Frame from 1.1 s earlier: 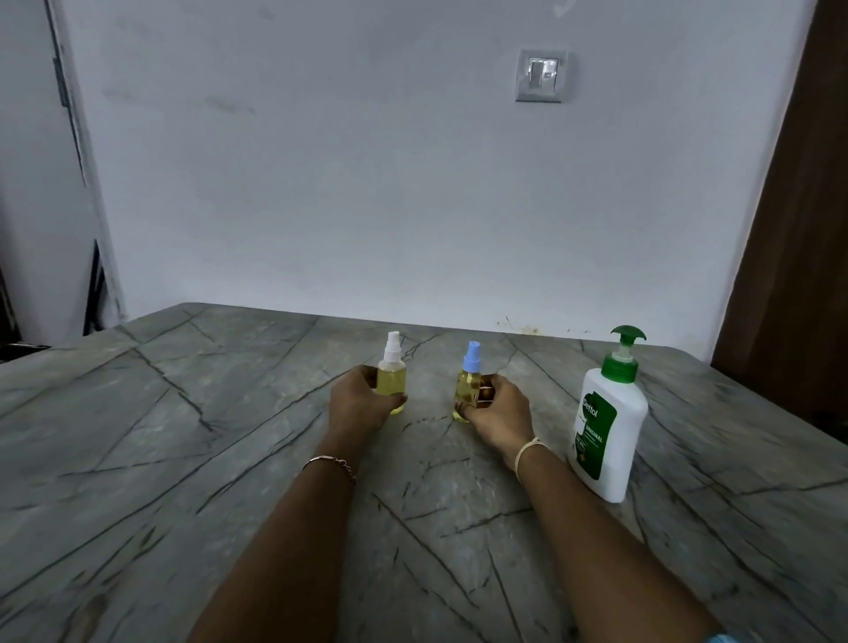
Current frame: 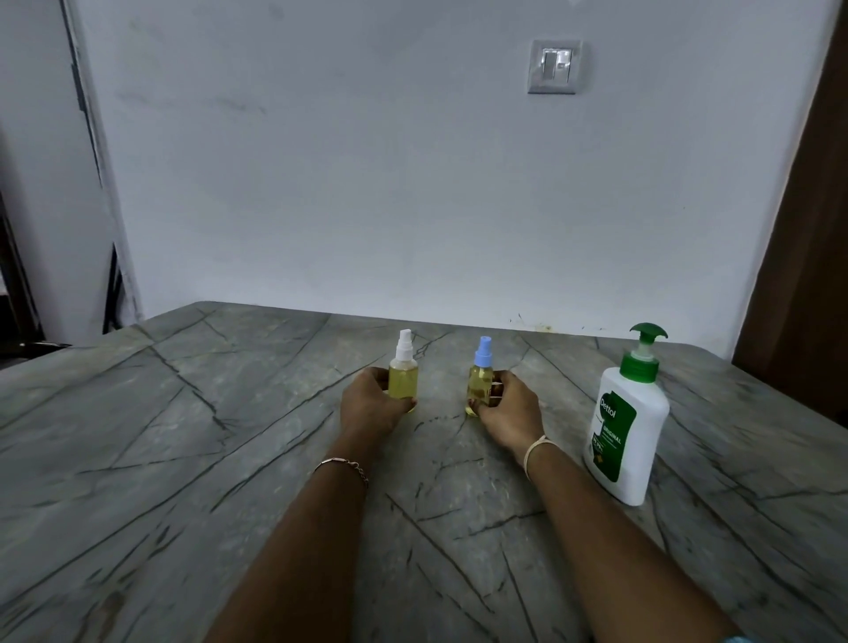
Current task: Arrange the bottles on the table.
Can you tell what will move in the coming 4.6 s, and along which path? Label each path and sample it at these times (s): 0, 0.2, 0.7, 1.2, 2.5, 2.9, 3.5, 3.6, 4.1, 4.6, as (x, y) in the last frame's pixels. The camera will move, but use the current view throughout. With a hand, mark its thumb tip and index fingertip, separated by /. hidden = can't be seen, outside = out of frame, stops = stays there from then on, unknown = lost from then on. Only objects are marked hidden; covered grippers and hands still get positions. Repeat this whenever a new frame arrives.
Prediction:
white and green Dettol pump bottle: (627, 427) (627, 427) (627, 427) (627, 427) (629, 419) (621, 417) (593, 409) (590, 407) (593, 408) (598, 409)
left hand: (417, 402)/(389, 373) (418, 402)/(390, 376) (427, 398)/(372, 369) (473, 460)/(452, 428) (540, 509)/(526, 478) (548, 502)/(531, 470) (559, 471)/(534, 413) (564, 461)/(534, 400) (561, 450)/(538, 400) (543, 447)/(534, 403)
right hand: (470, 402)/(483, 382) (469, 401)/(484, 382) (462, 416)/(502, 379) (494, 444)/(498, 440) (584, 461)/(645, 428) (592, 446)/(633, 427) (598, 463)/(612, 418) (599, 464)/(603, 420) (592, 463)/(620, 422) (542, 444)/(615, 405)

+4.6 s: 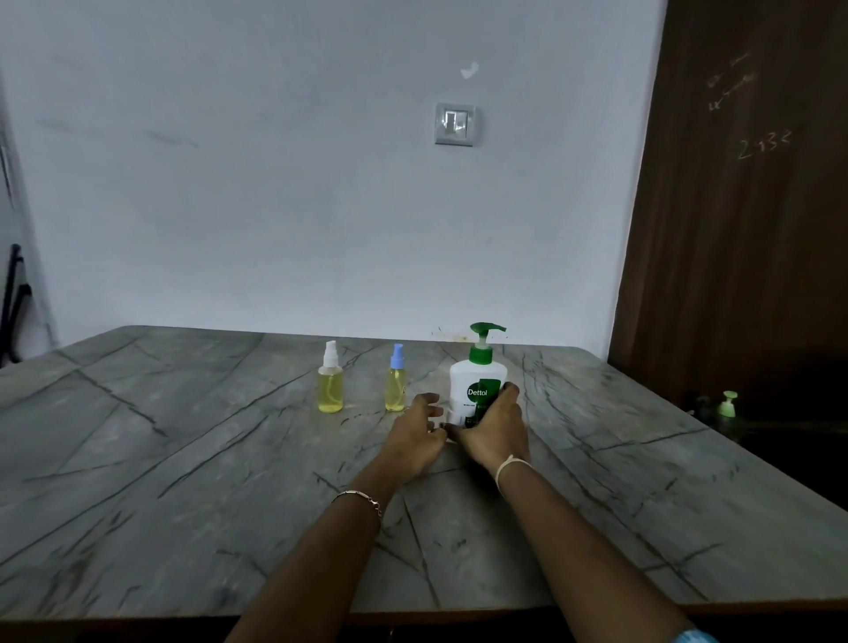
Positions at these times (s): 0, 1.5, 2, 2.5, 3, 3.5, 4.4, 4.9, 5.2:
white and green Dettol pump bottle: (477, 394) (467, 372) stops
left hand: (439, 427)/(434, 394) (401, 401)/(388, 382) (401, 400)/(389, 383) (404, 400)/(384, 383) (400, 419)/(375, 402) (400, 411)/(370, 379) (426, 396)/(388, 369) (475, 335)/(449, 316) (473, 335)/(466, 334)
right hand: (439, 425)/(493, 391) (434, 400)/(476, 383) (435, 399)/(476, 384) (436, 410)/(481, 387) (438, 437)/(479, 403) (409, 430)/(426, 403) (456, 394)/(461, 392) (477, 325)/(493, 307) (472, 313)/(466, 303)

